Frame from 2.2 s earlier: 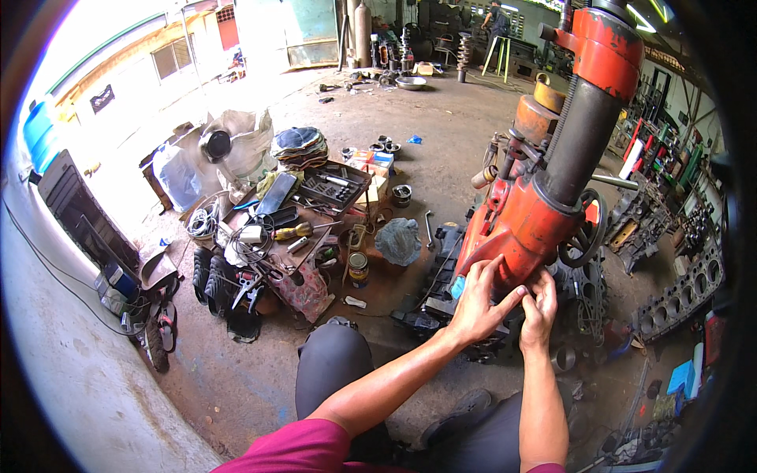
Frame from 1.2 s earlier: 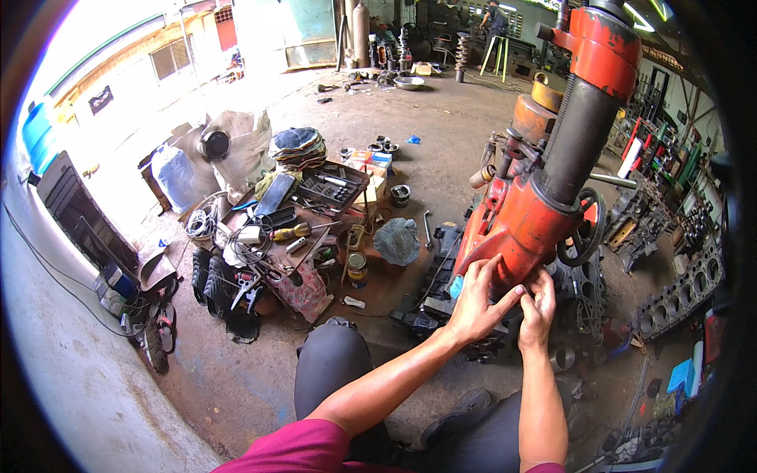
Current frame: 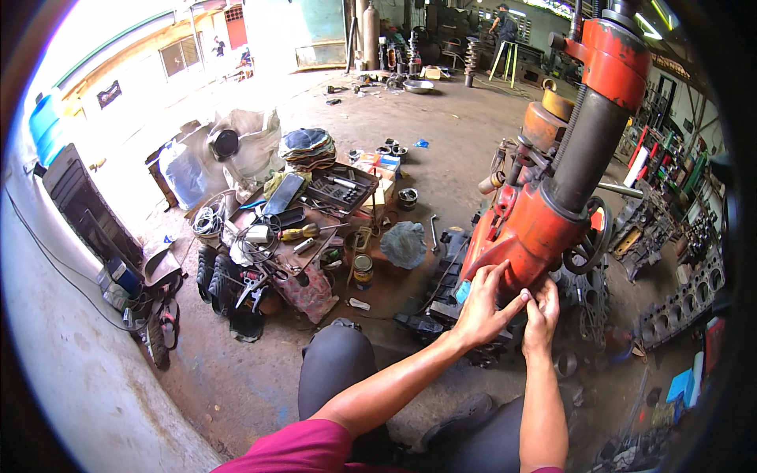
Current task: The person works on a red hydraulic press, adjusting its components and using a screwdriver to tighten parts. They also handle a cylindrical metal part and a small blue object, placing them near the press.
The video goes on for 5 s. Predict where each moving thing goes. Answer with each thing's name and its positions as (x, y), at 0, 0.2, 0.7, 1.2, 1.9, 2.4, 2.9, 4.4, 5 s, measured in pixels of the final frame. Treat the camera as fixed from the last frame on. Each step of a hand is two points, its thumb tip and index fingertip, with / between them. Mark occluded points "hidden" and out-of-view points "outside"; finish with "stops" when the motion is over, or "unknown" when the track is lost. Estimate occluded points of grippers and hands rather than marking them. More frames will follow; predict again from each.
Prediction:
left hand: (525, 297)/(504, 261) (518, 289)/(497, 256) (521, 292)/(502, 259) (520, 292)/(502, 259) (523, 295)/(503, 259) (519, 294)/(503, 260) (514, 292)/(502, 262) (499, 279)/(482, 251) (498, 282)/(478, 253)
right hand: (526, 293)/(538, 271) (526, 292)/(537, 273) (535, 289)/(552, 271) (530, 291)/(538, 272) (533, 290)/(538, 273) (623, 232)/(617, 228) (600, 236)/(592, 230) (596, 229)/(585, 224) (599, 230)/(587, 226)

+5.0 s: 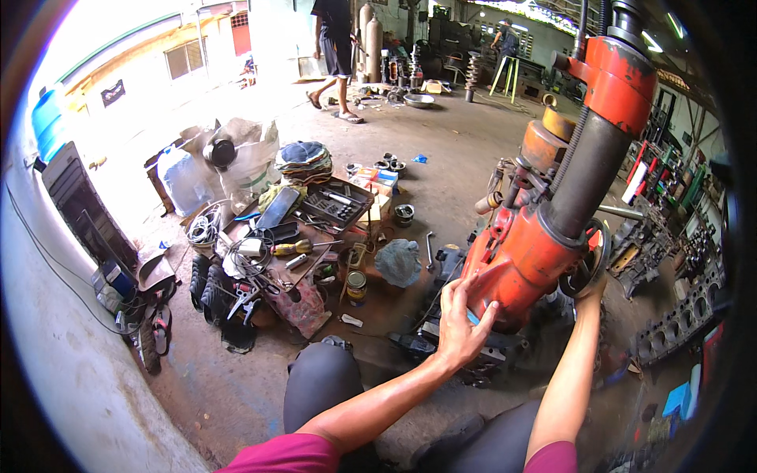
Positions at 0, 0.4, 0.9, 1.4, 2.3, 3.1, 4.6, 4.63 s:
left hand: (492, 304)/(472, 275) (511, 326)/(494, 289) (503, 316)/(487, 283) (503, 321)/(492, 291) (498, 319)/(488, 289) (499, 319)/(489, 289) (496, 317)/(476, 280) (499, 320)/(481, 282)

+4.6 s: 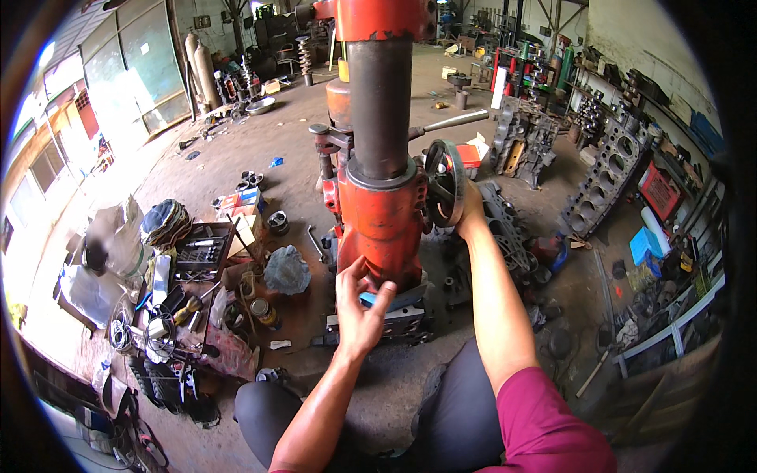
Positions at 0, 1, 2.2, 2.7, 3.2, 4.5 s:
flat blue plastic sheet: (388, 302) (388, 302) (388, 302) (388, 302) (388, 302) (391, 359)
black cylindrical flashlight: hidden hidden hidden (206, 349) (254, 320) (173, 312)
left hand: (386, 284)/(350, 258) (368, 279)/(324, 256) (275, 420)/(280, 419) (217, 343)/(210, 344) (274, 331)/(265, 326) (186, 311)/(172, 310)
right hand: (460, 165)/(439, 178) (460, 167)/(442, 176) (450, 190)/(443, 174) (448, 181)/(445, 163) (450, 251)/(452, 238) (413, 355)/(409, 343)

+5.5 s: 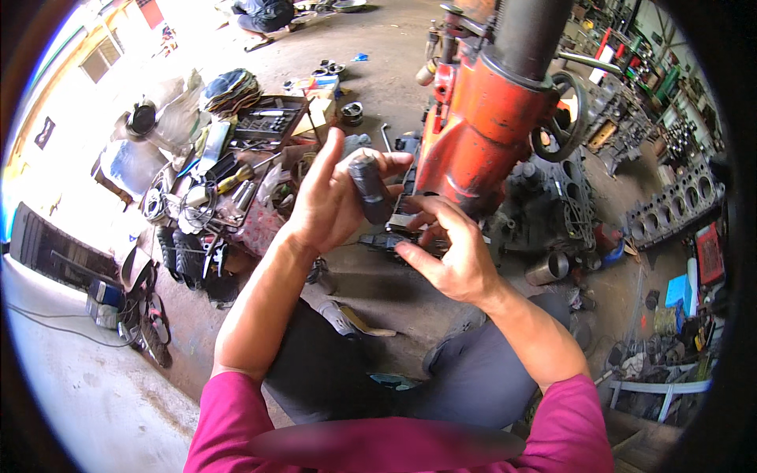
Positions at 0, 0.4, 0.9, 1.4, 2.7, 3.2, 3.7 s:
black cylindrical flashlight: (370, 189) (474, 222) (551, 227) (535, 219) (516, 203) stops
left hand: (322, 129)/(398, 159) (493, 219)/(482, 208) (425, 43)/(412, 18) (400, 18)/(390, 25) (432, 11)/(427, 14) stops
right hand: (402, 246)/(409, 205) (449, 248)/(461, 210) (527, 242)/(554, 202) (507, 235)/(534, 193) (484, 231)/(513, 185) (487, 238)/(514, 184) (477, 237)/(510, 187)

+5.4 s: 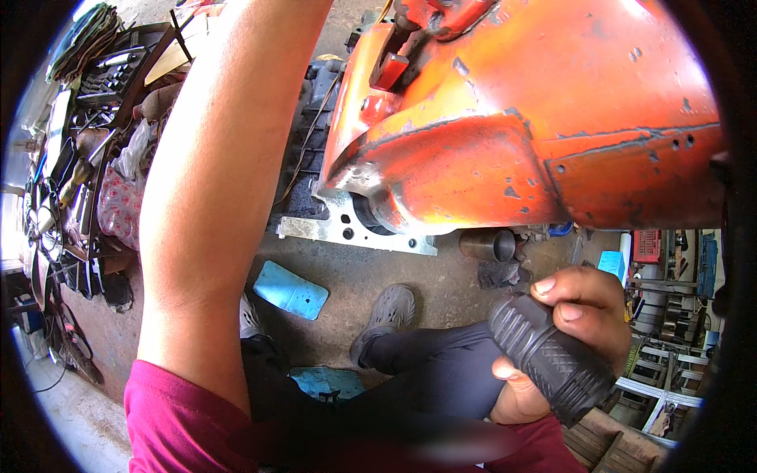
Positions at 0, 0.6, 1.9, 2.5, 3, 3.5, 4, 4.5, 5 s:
black cylindrical flashlight: (551, 357) (552, 359) (548, 359) (576, 375) (599, 428) (363, 448) (138, 182) (142, 167) hidden
right hand: (461, 369)/(557, 312) (458, 375)/(561, 313) (454, 375)/(558, 314) (483, 407)/(584, 333) (525, 450)/(613, 382) (381, 427)/(396, 444) (495, 356)/(517, 329) (511, 348)/(516, 348) (658, 167)/(645, 135)

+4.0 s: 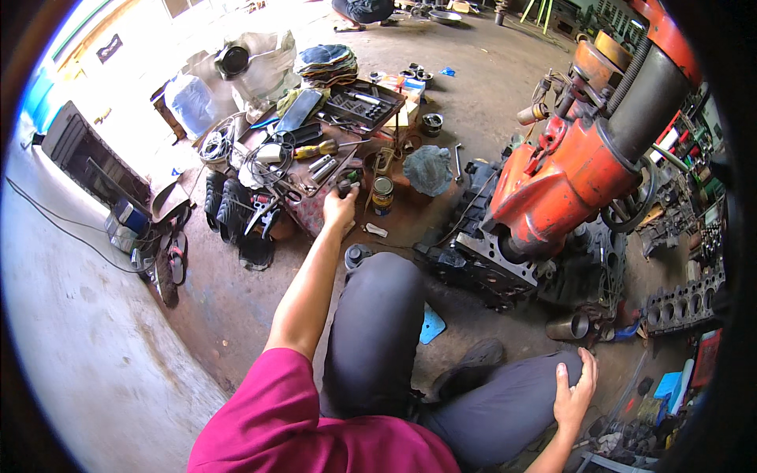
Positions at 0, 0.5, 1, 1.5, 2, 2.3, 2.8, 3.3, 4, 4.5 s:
left hand: (358, 186)/(344, 187) (340, 198)/(320, 194) (344, 302)/(323, 259) (369, 295)/(341, 252) (369, 293)/(340, 250) (430, 169)/(409, 136) (557, 71)/(545, 61) (548, 73)/(540, 63) (550, 68)/(542, 61) (550, 67)/(542, 63)
right hand: (561, 368)/(580, 351) (574, 362)/(577, 365) (676, 224)/(666, 205) unknown

